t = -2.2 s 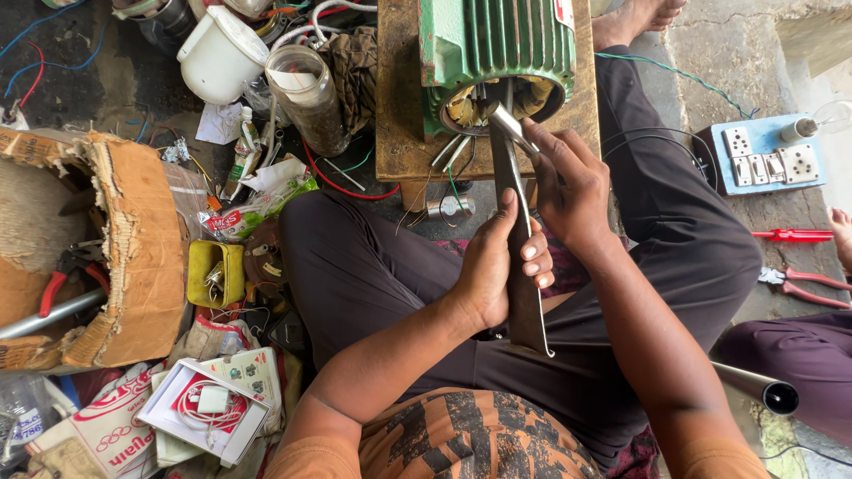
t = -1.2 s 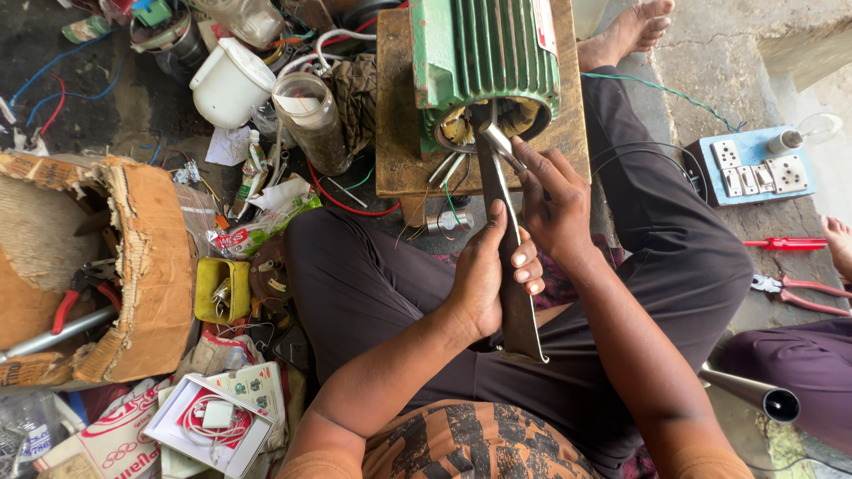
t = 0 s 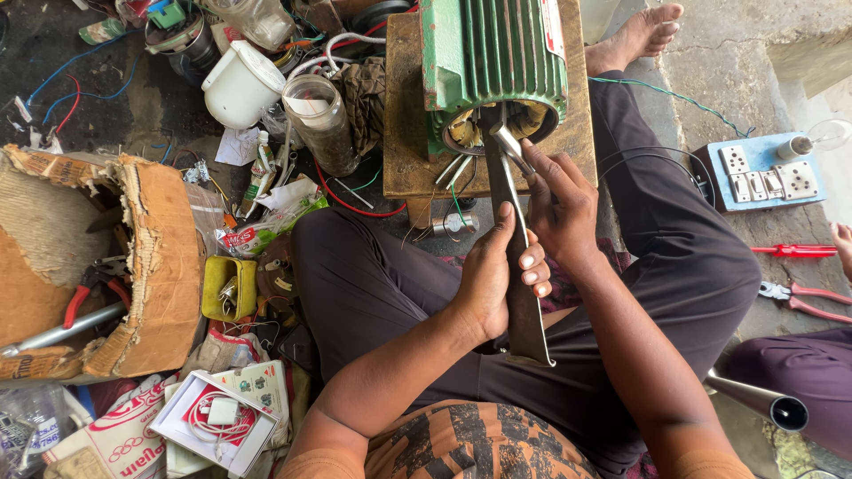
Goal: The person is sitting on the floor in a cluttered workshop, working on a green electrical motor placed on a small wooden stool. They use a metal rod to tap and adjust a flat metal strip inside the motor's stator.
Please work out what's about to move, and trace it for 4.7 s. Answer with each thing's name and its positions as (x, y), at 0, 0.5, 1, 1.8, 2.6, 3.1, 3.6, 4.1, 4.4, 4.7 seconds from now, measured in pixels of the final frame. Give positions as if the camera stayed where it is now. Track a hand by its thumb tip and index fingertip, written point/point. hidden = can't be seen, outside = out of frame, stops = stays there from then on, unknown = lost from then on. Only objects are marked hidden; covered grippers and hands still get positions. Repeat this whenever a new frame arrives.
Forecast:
short shiny steel rod: (520, 158) (520, 157) (520, 157) (600, 142) (577, 150) (575, 151) (574, 149) (575, 149) (543, 147) (544, 151)
right hand: (532, 175)/(525, 142) (532, 175)/(526, 140) (531, 174)/(524, 141) (599, 156)/(618, 123) (579, 155)/(593, 126) (577, 157)/(589, 126) (577, 155)/(588, 127) (576, 155)/(591, 126) (560, 163)/(555, 136) (557, 167)/(553, 133)

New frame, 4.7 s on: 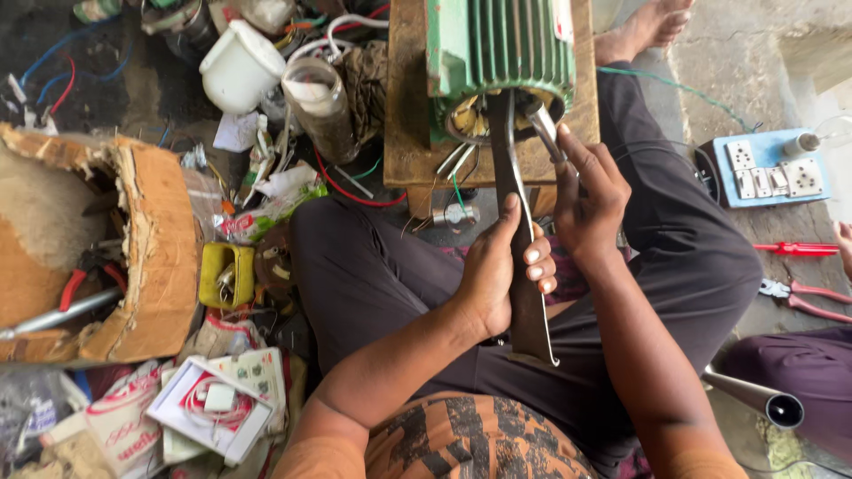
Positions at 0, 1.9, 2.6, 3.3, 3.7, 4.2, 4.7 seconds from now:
short shiny steel rod: (554, 149) (585, 148) stops
right hand: (566, 166)/(563, 131) (591, 155)/(604, 122) stops

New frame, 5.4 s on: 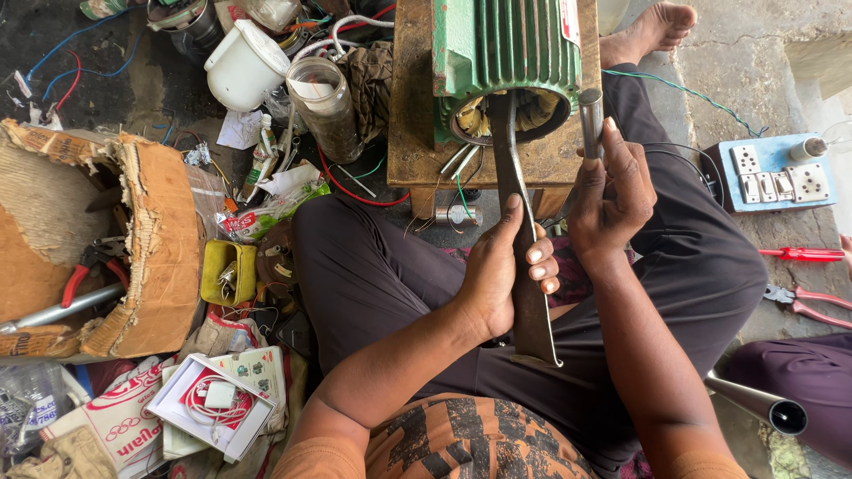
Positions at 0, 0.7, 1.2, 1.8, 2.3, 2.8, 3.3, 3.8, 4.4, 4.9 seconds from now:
short shiny steel rod: (592, 145) (592, 143) (592, 144) (591, 144) (592, 146) (592, 144) (595, 142) (558, 144) (543, 159) (540, 159)
right hand: (597, 151)/(611, 120) (594, 150)/(610, 120) (594, 152)/(609, 121) (594, 151)/(611, 119) (594, 153)/(610, 122) (594, 151)/(610, 119) (598, 150)/(612, 120) (571, 163)/(570, 127) (556, 171)/(547, 136) (549, 174)/(544, 140)

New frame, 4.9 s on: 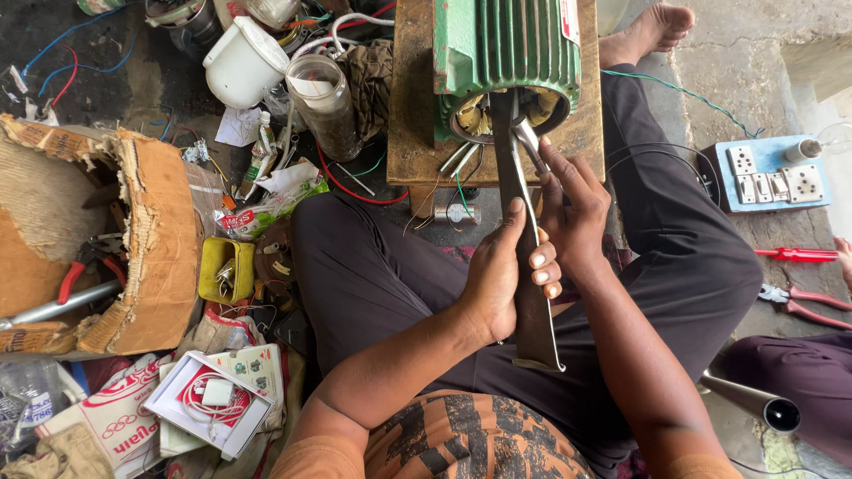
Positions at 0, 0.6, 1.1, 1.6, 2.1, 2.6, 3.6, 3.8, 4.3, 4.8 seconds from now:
short shiny steel rod: (539, 160) (539, 162) (540, 162) (539, 165) (538, 165) (540, 167) (544, 164) (586, 148) (562, 154) (542, 159)
right hand: (548, 175)/(544, 140) (548, 178)/(543, 141) (548, 176)/(544, 142) (548, 179)/(545, 147) (547, 180)/(544, 146) (547, 180)/(544, 146) (549, 175)/(548, 144) (591, 158)/(604, 124) (567, 164)/(576, 132) (549, 172)/(547, 137)

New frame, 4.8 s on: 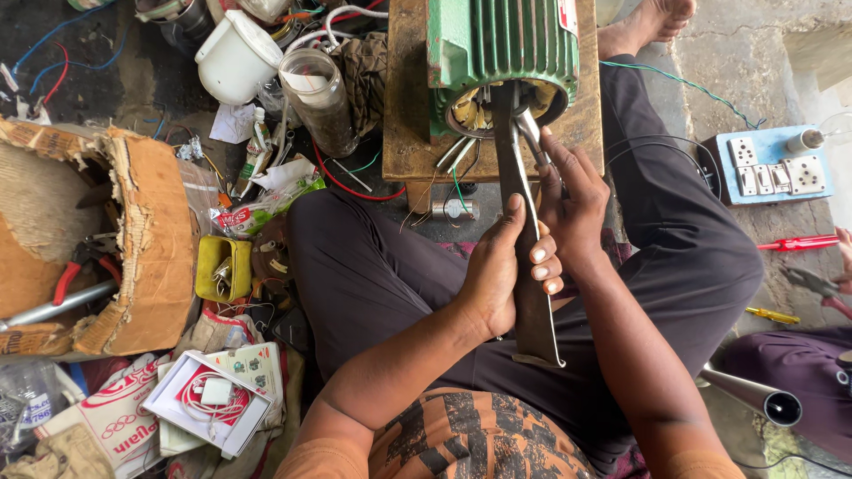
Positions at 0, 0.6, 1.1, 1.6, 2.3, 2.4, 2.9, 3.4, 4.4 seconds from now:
short shiny steel rod: (541, 153) (537, 152) (536, 151) (562, 148) (590, 146) (592, 146) (594, 144) (589, 149) (545, 140)
left hand: (510, 196)/(539, 232) (510, 195)/(537, 234) (506, 197)/(534, 232) (504, 193)/(532, 230) (507, 193)/(534, 231) (506, 194)/(535, 232) (504, 193)/(533, 231) (504, 201)/(535, 236) (513, 230)/(549, 267)
right hand: (548, 166)/(545, 130) (546, 165)/(543, 130) (548, 171)/(540, 135) (572, 158)/(574, 127) (589, 155)/(609, 123) (591, 156)/(611, 125) (596, 156)/(615, 122) (591, 159)/(608, 127) (508, 167)/(525, 121)

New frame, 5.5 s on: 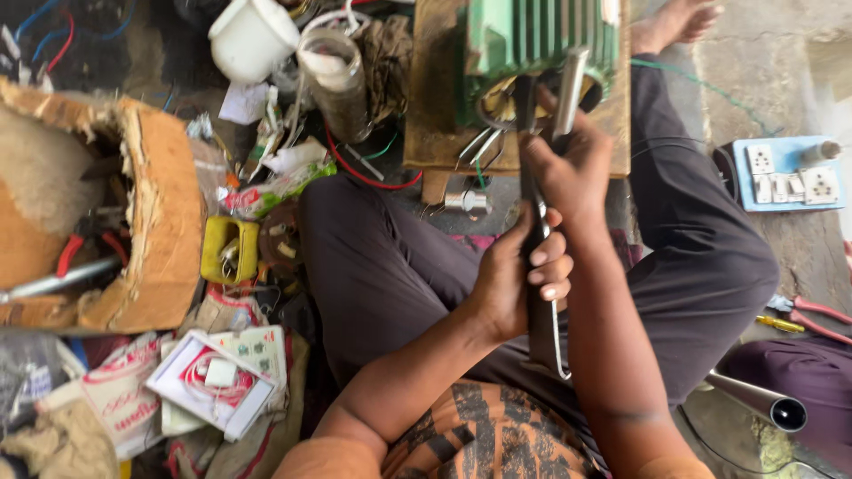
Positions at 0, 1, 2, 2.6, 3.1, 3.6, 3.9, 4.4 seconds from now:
short shiny steel rod: (566, 109) (581, 110) (570, 152) (571, 150) (570, 149) (618, 141) (597, 141) (602, 138)
left hand: (517, 210)/(551, 222) (533, 196)/(568, 217) (535, 196)/(574, 219) stops
right hand: (524, 133)/(539, 84) (532, 135)/(548, 93) (565, 163)/(576, 124) (564, 159)/(577, 122) (563, 160)/(576, 121) (605, 141)/(628, 112) (586, 145)/(605, 120) (589, 143)/(612, 118)

